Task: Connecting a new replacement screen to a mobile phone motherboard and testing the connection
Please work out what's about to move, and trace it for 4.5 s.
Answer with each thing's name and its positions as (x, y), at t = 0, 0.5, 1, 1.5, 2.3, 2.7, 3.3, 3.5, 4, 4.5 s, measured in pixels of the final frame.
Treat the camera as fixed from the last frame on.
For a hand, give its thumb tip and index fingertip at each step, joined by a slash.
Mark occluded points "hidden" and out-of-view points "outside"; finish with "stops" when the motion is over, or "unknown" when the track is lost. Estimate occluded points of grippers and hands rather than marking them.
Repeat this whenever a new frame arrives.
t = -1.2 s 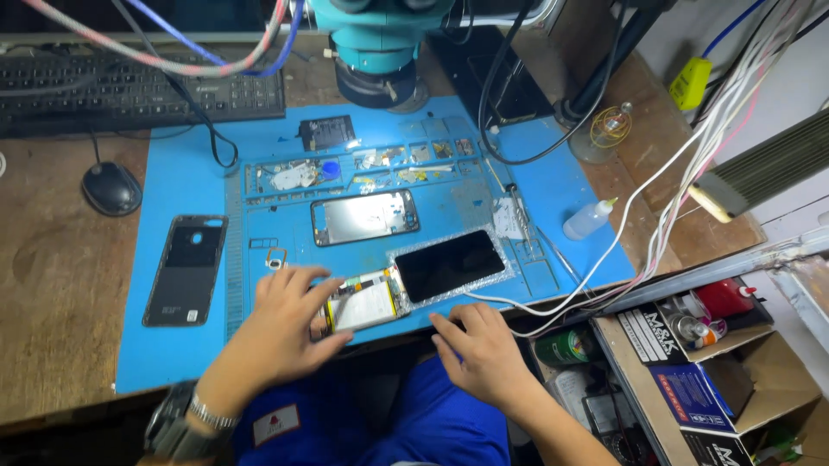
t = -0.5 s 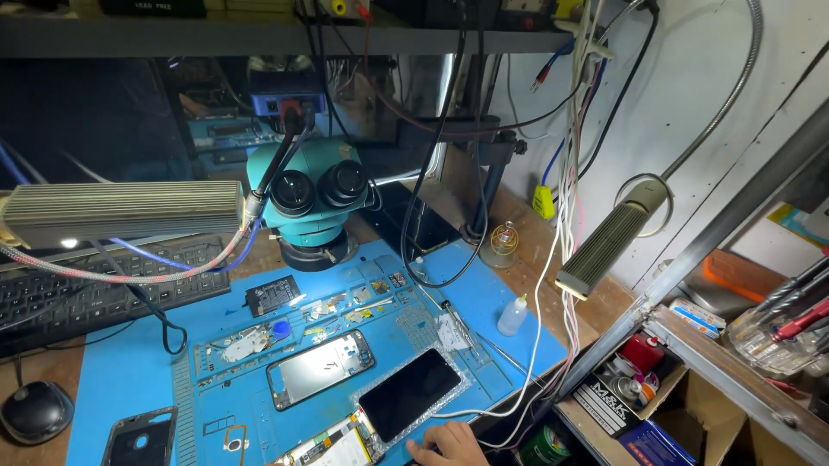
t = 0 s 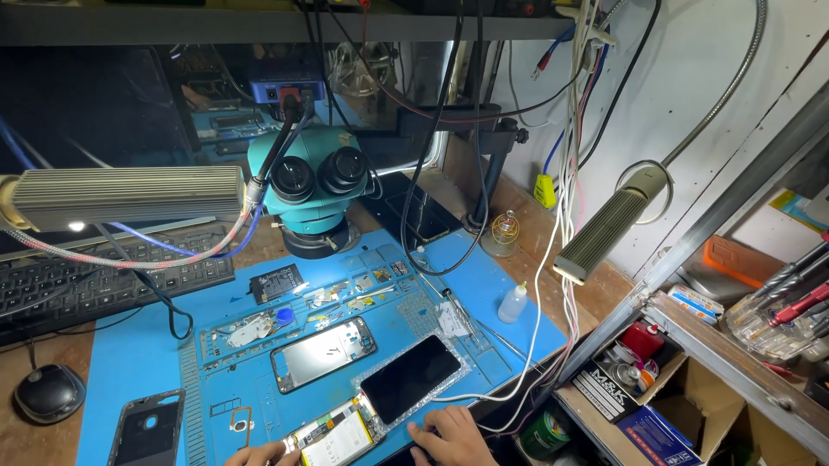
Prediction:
open phone body with motherboard and battery: (330, 440) (328, 447) (328, 451) (328, 450) (326, 453) (325, 452) stops
left hand: outside/(302, 454) outside/(296, 454) outside/(295, 457) outside/(296, 458) outside/(295, 456) outside/(293, 454) outside outside outside outside
right hand: (413, 439)/(408, 423) (413, 449)/(407, 428) (418, 446)/(409, 421) (415, 424)/(370, 364) (416, 431)/(375, 367) (418, 431)/(378, 367) outside outside outside outside

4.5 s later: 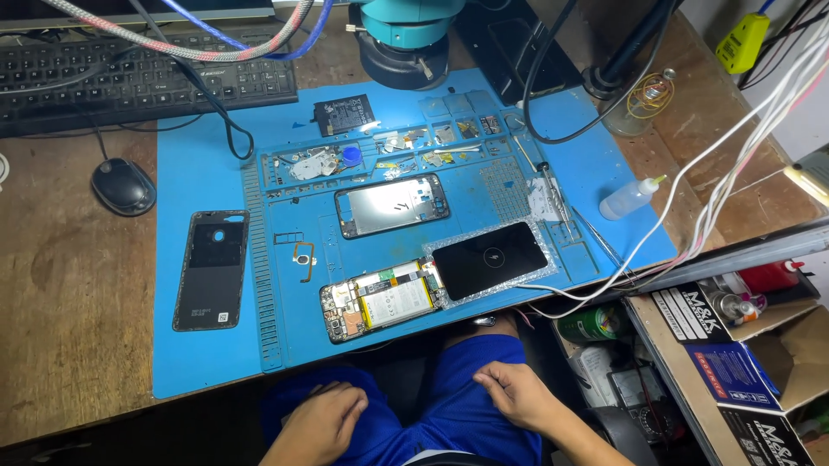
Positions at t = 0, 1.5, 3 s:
left hand: (361, 403)/(363, 412) (401, 209)/(407, 219) (399, 225)/(383, 235)
right hand: (478, 378)/(485, 386) (466, 388)/(476, 390) (465, 391)/(473, 392)

